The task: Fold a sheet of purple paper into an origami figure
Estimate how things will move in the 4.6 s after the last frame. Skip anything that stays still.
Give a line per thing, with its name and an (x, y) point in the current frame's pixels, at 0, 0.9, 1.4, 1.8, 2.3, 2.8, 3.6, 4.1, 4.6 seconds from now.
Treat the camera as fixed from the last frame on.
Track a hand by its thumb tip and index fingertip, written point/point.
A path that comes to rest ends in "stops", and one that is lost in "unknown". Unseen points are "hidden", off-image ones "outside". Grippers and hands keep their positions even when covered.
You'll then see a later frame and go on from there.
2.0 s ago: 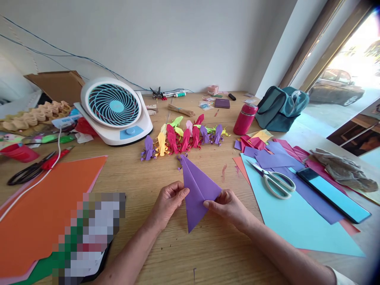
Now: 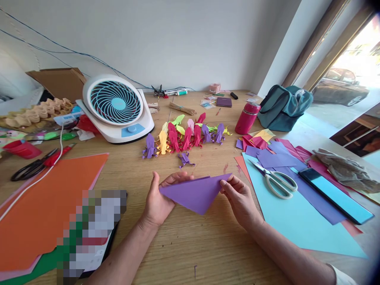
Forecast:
folded purple paper triangle: (198, 192) (202, 202) (199, 197) (201, 199) (202, 197) (204, 203) (205, 207) stops
left hand: (158, 169)/(185, 174) (201, 197)/(199, 199) (197, 191)/(195, 201) (198, 193)/(191, 203) (196, 191)/(191, 201) (199, 197)/(191, 205) (204, 200)/(199, 189) (209, 211)/(207, 202) (213, 211)/(210, 201)
right hand: (221, 181)/(222, 187) (214, 189)/(209, 184) (208, 194)/(208, 201) (209, 190)/(216, 199) (210, 189)/(219, 199) (210, 191)/(210, 186) (211, 187)/(215, 200) stops

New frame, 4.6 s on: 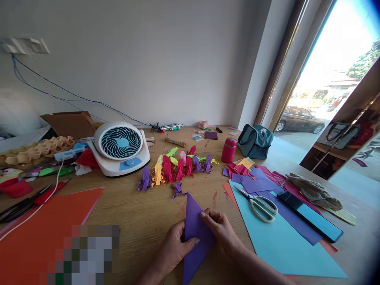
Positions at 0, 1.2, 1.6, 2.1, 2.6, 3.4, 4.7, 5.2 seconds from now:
folded purple paper triangle: (197, 236) (209, 215) (196, 238) (194, 242) (193, 236) (193, 227) (194, 222) (193, 222)
left hand: (204, 239)/(202, 229) (201, 235)/(199, 247) (196, 227)/(196, 231) (196, 228)/(194, 225) (192, 224)/(186, 216) (190, 220)/(187, 228) (187, 222)/(188, 226) (185, 222)/(186, 225)
right hand: (203, 212)/(205, 226) (216, 200)/(219, 214) (201, 217)/(203, 230) (196, 224)/(198, 232) (200, 217)/(200, 227) (200, 220)/(201, 225) stops

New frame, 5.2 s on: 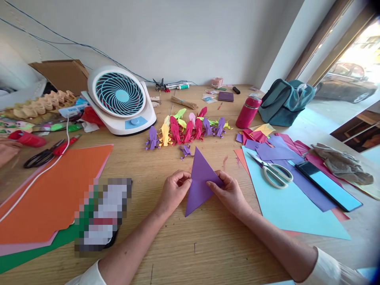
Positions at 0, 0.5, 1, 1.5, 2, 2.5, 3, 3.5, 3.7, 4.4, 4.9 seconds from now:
folded purple paper triangle: (201, 181) (202, 181) (203, 181) (204, 184) (205, 187) (209, 191) (211, 198) (207, 191) (205, 187) (206, 184) (207, 188)
left hand: (192, 180)/(194, 183) (194, 180)/(195, 181) (197, 181)/(197, 182) (198, 181)/(195, 187) (200, 182)/(195, 186) (203, 188)/(197, 191) (207, 192)/(196, 198) (203, 187)/(195, 192) (202, 184)/(193, 189) (199, 182)/(195, 185) (199, 183)/(197, 183)
right hand: (208, 182)/(209, 183) (210, 183)/(212, 187) (209, 181)/(207, 180) (208, 179)/(210, 182) (210, 179)/(214, 183) (213, 178)/(216, 181) (212, 178)/(215, 187) (208, 184)/(215, 185) (209, 182)/(211, 183) (210, 180)/(211, 185) (210, 181)/(213, 181)

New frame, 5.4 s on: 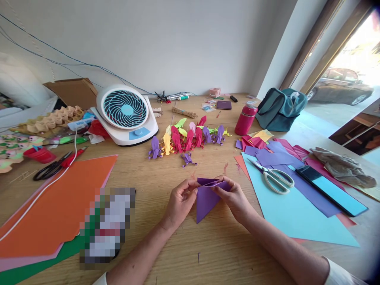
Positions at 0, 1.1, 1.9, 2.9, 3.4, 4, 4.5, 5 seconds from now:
folded purple paper triangle: (207, 198) (205, 200) (199, 182) (202, 183) (194, 179) (202, 177) (193, 174) (193, 174)
left hand: (199, 189)/(201, 189) (200, 187)/(207, 186) (196, 182)/(193, 175) (197, 185)/(190, 173) (193, 182)/(184, 172) (205, 190)/(197, 199) (199, 185)/(193, 192) (200, 186)/(194, 192)
right hand: (212, 187)/(214, 186) (213, 187)/(210, 191) (215, 184)/(216, 180) (200, 204)/(207, 210) (200, 201)/(201, 208) (200, 199)/(208, 208) (209, 185)/(208, 192) (209, 185)/(208, 194)

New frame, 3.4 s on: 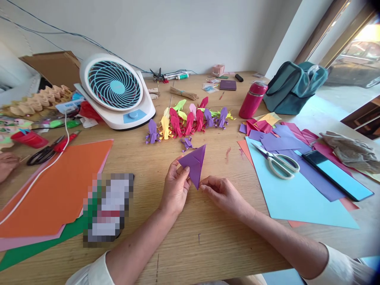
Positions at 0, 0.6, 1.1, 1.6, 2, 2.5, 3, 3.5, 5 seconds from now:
folded purple paper triangle: (195, 164) (203, 162) (193, 159) (193, 159) (194, 159) (196, 160) stops
left hand: (193, 167)/(184, 157) (206, 176)/(198, 184) (200, 170)/(193, 178) (200, 171)/(194, 177) (202, 173)/(196, 178) (205, 174)/(196, 180) stops
right hand: (201, 186)/(201, 193) (201, 184)/(208, 193) (211, 170)/(209, 178) (210, 170)/(208, 179) (209, 172)/(207, 181) (203, 184)/(204, 189) (201, 191)/(201, 193) (199, 189)/(203, 193) (200, 186)/(207, 190)

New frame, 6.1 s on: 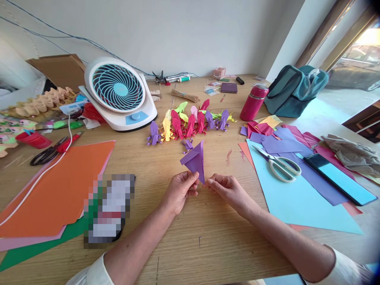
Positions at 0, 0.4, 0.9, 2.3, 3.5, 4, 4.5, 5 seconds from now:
folded purple paper triangle: (195, 160) (198, 161) (196, 162) (201, 164) (202, 164) (205, 168) (213, 176) (220, 181)
left hand: (202, 173)/(195, 181) (204, 175)/(195, 182) (204, 175)/(196, 182) (207, 179)/(198, 187) (198, 172)/(194, 177) (202, 174)/(196, 182) (206, 180)/(201, 185) (205, 181)/(206, 185)
right hand: (205, 180)/(205, 190) (205, 182)/(207, 191) (204, 185)/(207, 192) (204, 186)/(210, 191) stops

